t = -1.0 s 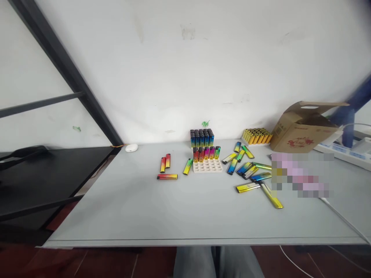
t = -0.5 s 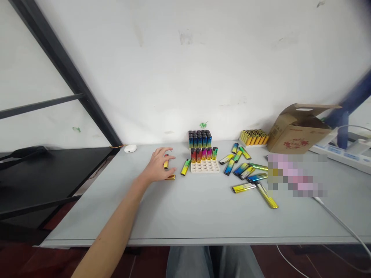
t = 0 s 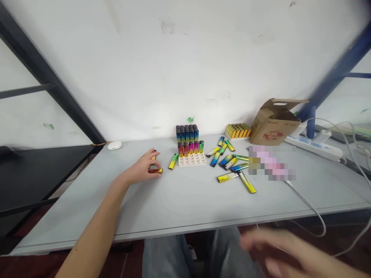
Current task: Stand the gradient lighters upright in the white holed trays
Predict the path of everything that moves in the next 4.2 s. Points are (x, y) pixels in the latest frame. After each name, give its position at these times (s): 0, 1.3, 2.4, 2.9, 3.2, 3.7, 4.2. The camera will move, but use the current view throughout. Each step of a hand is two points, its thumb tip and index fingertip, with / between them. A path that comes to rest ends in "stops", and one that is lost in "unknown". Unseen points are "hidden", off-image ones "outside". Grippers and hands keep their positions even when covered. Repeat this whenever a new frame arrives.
red-yellow gradient lighter: (155, 171) (180, 149) (173, 156) (172, 154) (172, 156) (176, 158) (178, 161)
left hand: (162, 176)/(160, 172) (179, 144)/(183, 145) (171, 147)/(173, 157) (169, 146)/(177, 155) (170, 149)/(173, 158) (176, 153)/(177, 158) (177, 152)/(179, 160)
right hand: (263, 258)/(247, 244) (185, 157)/(183, 158) (236, 128)/(213, 135) (239, 128)/(215, 135) (237, 128)/(216, 135) (232, 131)/(212, 139) (229, 132)/(210, 140)

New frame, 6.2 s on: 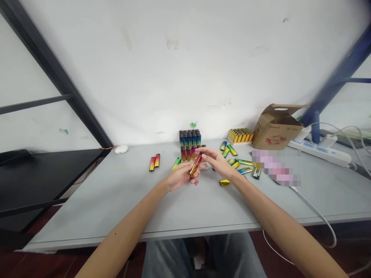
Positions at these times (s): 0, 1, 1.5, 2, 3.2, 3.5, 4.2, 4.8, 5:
red-yellow gradient lighter: (196, 164) (194, 153) stops
red-yellow gradient lighter: (157, 161) (162, 155) (167, 158) hidden (184, 164) (185, 166) (190, 166) (193, 166) (199, 152)
left hand: (196, 163)/(204, 168) (163, 160)/(164, 158) (167, 160)/(166, 162) unknown
right hand: (202, 155)/(197, 152) (198, 152)/(196, 149) (197, 152)/(194, 150) (204, 151)/(203, 141) (211, 148)/(207, 146) (211, 148)/(207, 146) (206, 152)/(201, 147) (197, 163)/(196, 158) (204, 150)/(204, 146)

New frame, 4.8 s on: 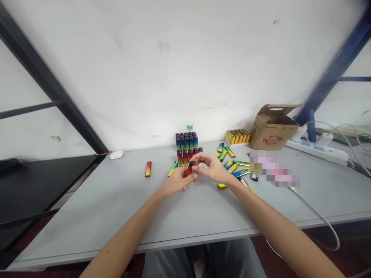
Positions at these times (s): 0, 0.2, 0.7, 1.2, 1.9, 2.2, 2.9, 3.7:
red-yellow gradient lighter: (189, 171) (195, 156) stops
red-yellow gradient lighter: (148, 169) (148, 169) (150, 164) (158, 158) (179, 166) (180, 169) (181, 170) (182, 171)
left hand: (198, 174)/(197, 176) (181, 164)/(182, 162) (154, 165)/(149, 162) (158, 151)/(158, 148) (180, 158)/(184, 163) (178, 157)/(182, 170) (183, 161)/(186, 166) (181, 159)/(187, 169)
right hand: (193, 168)/(192, 162) (200, 154)/(200, 150) (201, 157)/(198, 153) (201, 156)/(197, 153) (204, 154)/(202, 146) (201, 158)/(202, 148) (200, 165)/(202, 161) (197, 172)/(202, 163)

